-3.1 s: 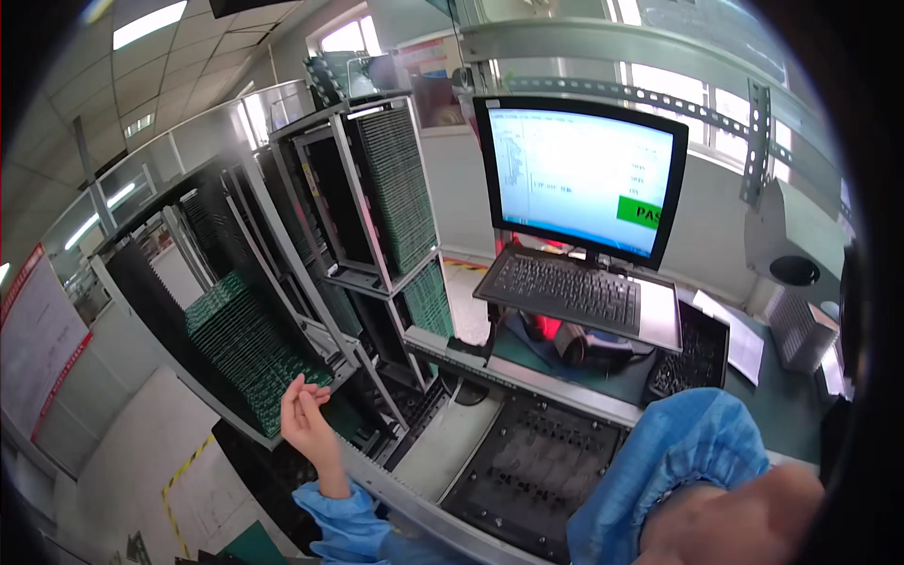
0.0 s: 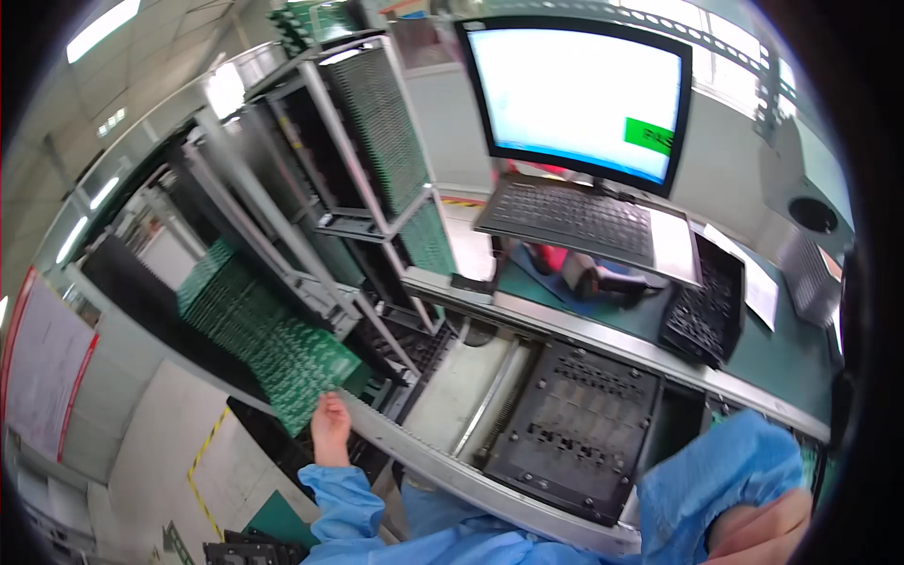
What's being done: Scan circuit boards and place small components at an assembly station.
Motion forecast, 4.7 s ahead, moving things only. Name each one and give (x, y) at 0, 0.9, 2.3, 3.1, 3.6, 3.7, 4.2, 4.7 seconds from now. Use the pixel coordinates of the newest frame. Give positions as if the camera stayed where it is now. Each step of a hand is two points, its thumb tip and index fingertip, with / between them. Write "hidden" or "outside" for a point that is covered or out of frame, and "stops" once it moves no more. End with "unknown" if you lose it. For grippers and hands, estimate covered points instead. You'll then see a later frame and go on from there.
green circuit board: (311, 373) (420, 399) (473, 392) (607, 424) (618, 429) (620, 429) (624, 432) (629, 431)
left hand: (316, 394)/(324, 392) (426, 450)/(438, 468) (465, 454)/(473, 463) (626, 511)/(631, 465) (586, 497)/(602, 472) (585, 498)/(601, 473) (582, 501)/(600, 479) (555, 503)/(562, 487)
right hand: outside (616, 294)/(608, 265) (610, 300)/(605, 267) (628, 513)/(626, 490) (635, 502)/(628, 476) (636, 501)/(628, 476) (669, 536)/(646, 534) (620, 526)/(622, 512)

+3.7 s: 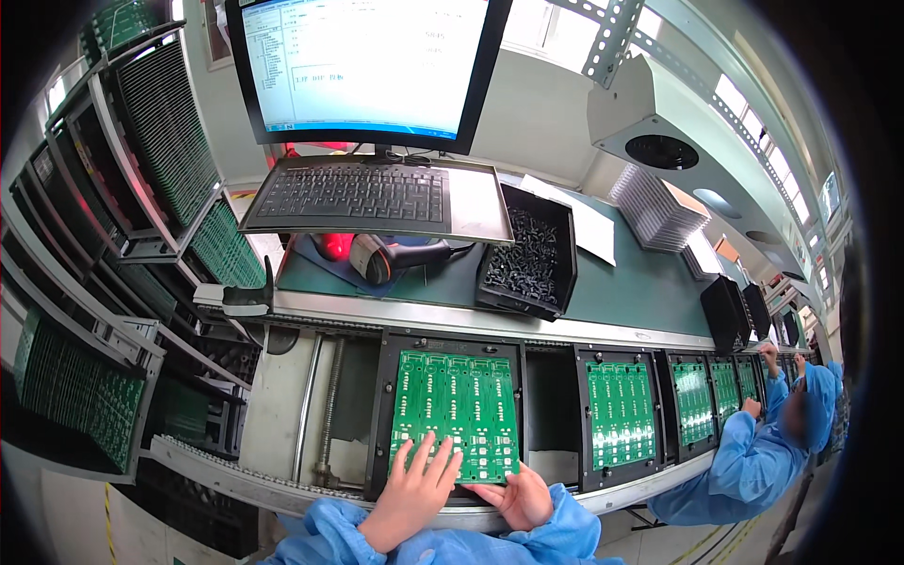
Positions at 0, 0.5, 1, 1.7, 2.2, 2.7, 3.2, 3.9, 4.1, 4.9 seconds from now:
green circuit board: (453, 417) (462, 416) (470, 413) (496, 417) stops
small black components: hidden hidden hidden hidden hidden hidden hidden hidden (469, 336) (417, 381)
small black components: hidden hidden hidden hidden hidden hidden hidden (552, 249) (550, 333) (534, 367)
left hand: (449, 486)/(455, 457) (449, 486)/(458, 461) (419, 499)/(419, 481) (434, 373)/(433, 365) (436, 351)/(431, 352) (515, 305)/(517, 299) (506, 272)/(507, 273) (528, 273)/(527, 272) (467, 323)/(478, 331) (412, 370)/(424, 373)
right hand: (508, 473)/(490, 449) (562, 497)/(535, 503) (504, 497)/(499, 484) (510, 373)/(508, 361) (511, 355)/(513, 349) (546, 282)/(536, 274) (540, 279)/(538, 278) (554, 250)/(555, 248) (556, 337)/(549, 328) (536, 369)/(538, 363)

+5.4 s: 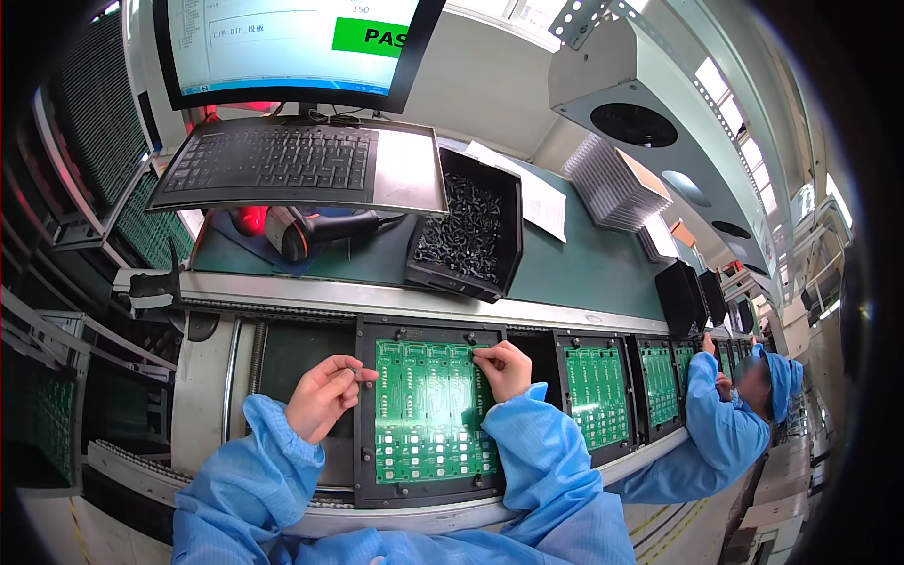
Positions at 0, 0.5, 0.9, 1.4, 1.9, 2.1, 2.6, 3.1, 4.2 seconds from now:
small black components: (362, 374) (377, 346) (383, 343) (392, 347) (400, 348) (402, 348) (407, 348) hidden (432, 351)
small black components: (473, 352) (477, 350) (507, 346) (493, 348) (503, 350) (493, 355) stops
left hand: (350, 371)/(360, 363) (371, 353)/(372, 342) (376, 349)/(379, 342) (387, 353)/(386, 348) (395, 356)/(398, 351) (396, 356)/(400, 350) (399, 355)/(401, 351) (318, 356)/(324, 347) (425, 359)/(425, 352)
right hand: (476, 359)/(479, 353) (481, 356)/(484, 352) (516, 354)/(507, 339) (510, 350)/(506, 342) (507, 353)/(500, 342) (499, 360)/(495, 350) (492, 358)/(489, 352) (489, 351)/(493, 346) (496, 354)/(497, 349)

